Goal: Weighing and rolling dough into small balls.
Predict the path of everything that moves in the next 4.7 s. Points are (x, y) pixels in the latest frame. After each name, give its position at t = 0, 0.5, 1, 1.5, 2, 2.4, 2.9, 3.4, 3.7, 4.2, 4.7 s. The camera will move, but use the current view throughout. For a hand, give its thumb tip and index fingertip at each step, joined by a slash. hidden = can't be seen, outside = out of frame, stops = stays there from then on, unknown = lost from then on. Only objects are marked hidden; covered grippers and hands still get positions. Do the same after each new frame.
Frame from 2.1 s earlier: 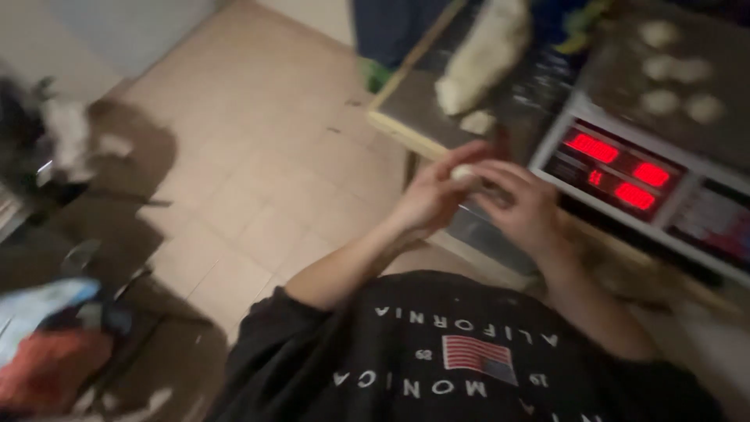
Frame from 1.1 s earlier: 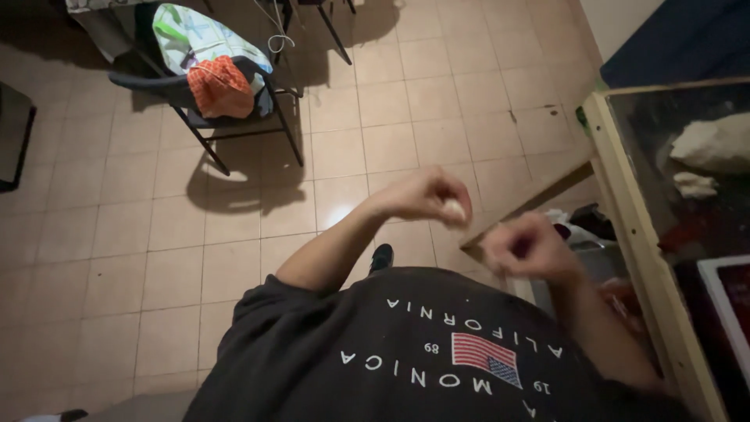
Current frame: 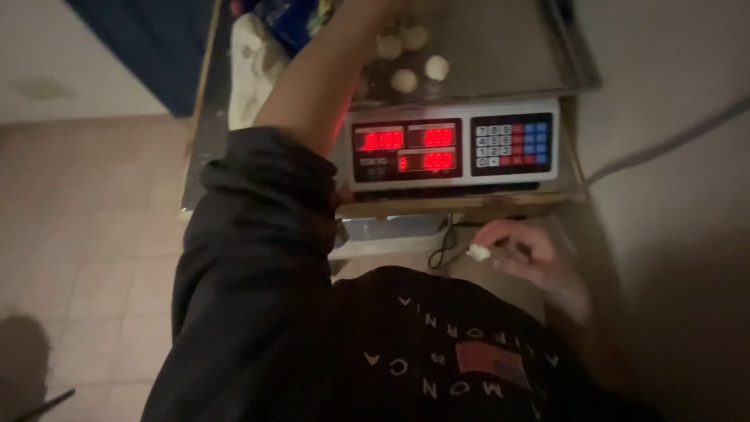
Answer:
small dough ball: (308, 73) (395, 27) outside stops
small dough ball: (270, 153) (270, 153) (270, 153) (320, 178) (363, 201) (336, 207) (350, 214) (354, 192) (359, 191) (227, 185) (194, 200)
right hand: (488, 259)/(477, 245) (479, 245)/(466, 222) (420, 253)/(391, 203) (408, 255)/(393, 235) (371, 213)/(361, 180) (355, 211)/(352, 197) (363, 217)/(362, 210) (377, 203)/(355, 174) (385, 193)/(368, 166) (276, 170)/(257, 169) (177, 225)/(111, 151)

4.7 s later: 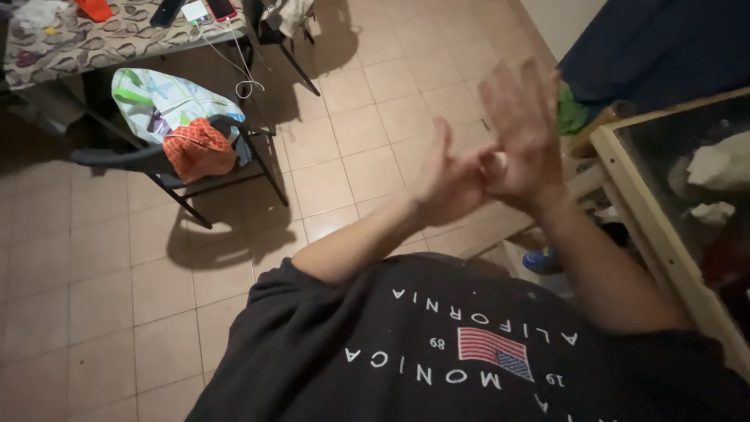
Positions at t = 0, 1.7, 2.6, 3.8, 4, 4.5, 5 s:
small dough ball: (497, 162) outside hidden hidden hidden outside outside
small dough ball: (712, 213) hidden (686, 260) hidden hidden hidden (745, 211)
left hand: (430, 112)/(523, 130) (593, 219)/(594, 198) (636, 260)/(638, 235) (733, 219)/(741, 203) (704, 184)/(734, 190) (710, 204)/(732, 209) (716, 219)/outside

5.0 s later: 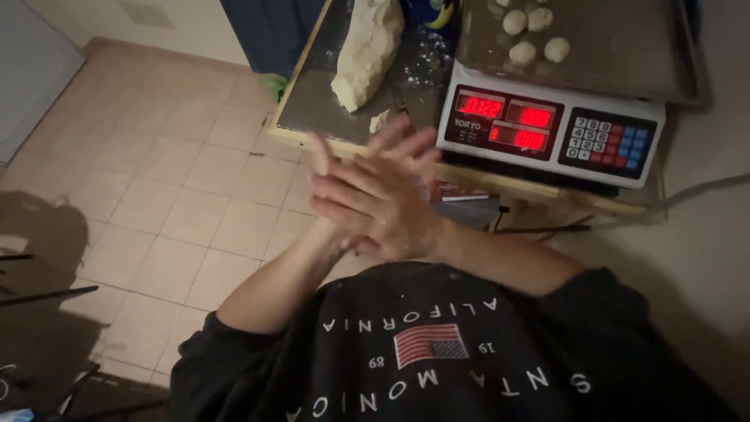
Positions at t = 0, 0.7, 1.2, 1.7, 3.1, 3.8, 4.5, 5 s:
small dough ball: (436, 138) (551, 27) stops
small dough ball: (380, 121) (385, 150) (390, 171) (375, 177) (375, 190) hidden hidden (583, 52)
left hand: (377, 136)/(415, 130) (356, 150)/(354, 134) (381, 180)/(381, 159) (382, 185)/(374, 167) (362, 162)/(385, 168) (286, 162)/(388, 131) (390, 193)/(404, 187) (405, 239)/(408, 217)
right hand: (332, 237)/(310, 190) (556, 7)/(549, 2) (385, 183)/(385, 152) (381, 190)/(374, 176) (387, 198)/(376, 166) (344, 247)/(315, 189) (553, 13)/(537, 12) outside/(741, 105)

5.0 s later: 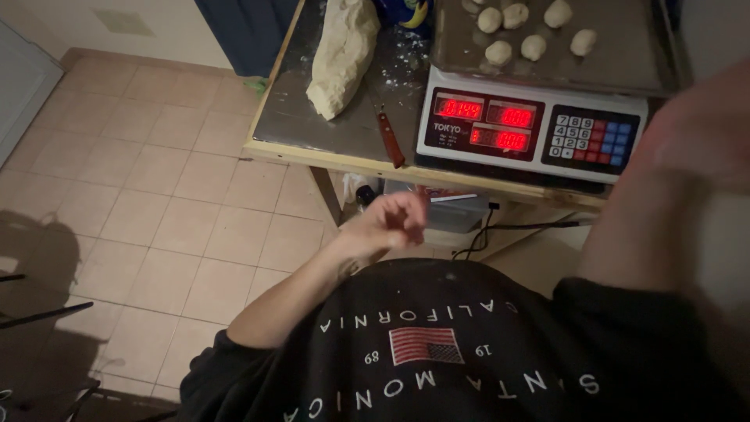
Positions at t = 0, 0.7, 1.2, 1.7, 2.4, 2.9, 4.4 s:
knife with a red-brown handle: (387, 130) (387, 130) (418, 132) (403, 137) (395, 132) (394, 108) (394, 108)
tiny bit of dough: hidden hidden hidden (366, 102) (338, 91) (361, 123) hidden
left hand: (414, 241)/(417, 220) (417, 222)/(414, 211) (365, 109)/(356, 102) (364, 112)/(361, 102) (340, 98)/(334, 84) (366, 129)/(356, 108) (313, 143)/(386, 105)
right hand: outside (442, 149)/(438, 132) (415, 156)/(424, 131) (425, 163)/(409, 132) (419, 161)/(404, 139) (375, 140)/(365, 115) (340, 209)/(325, 175)

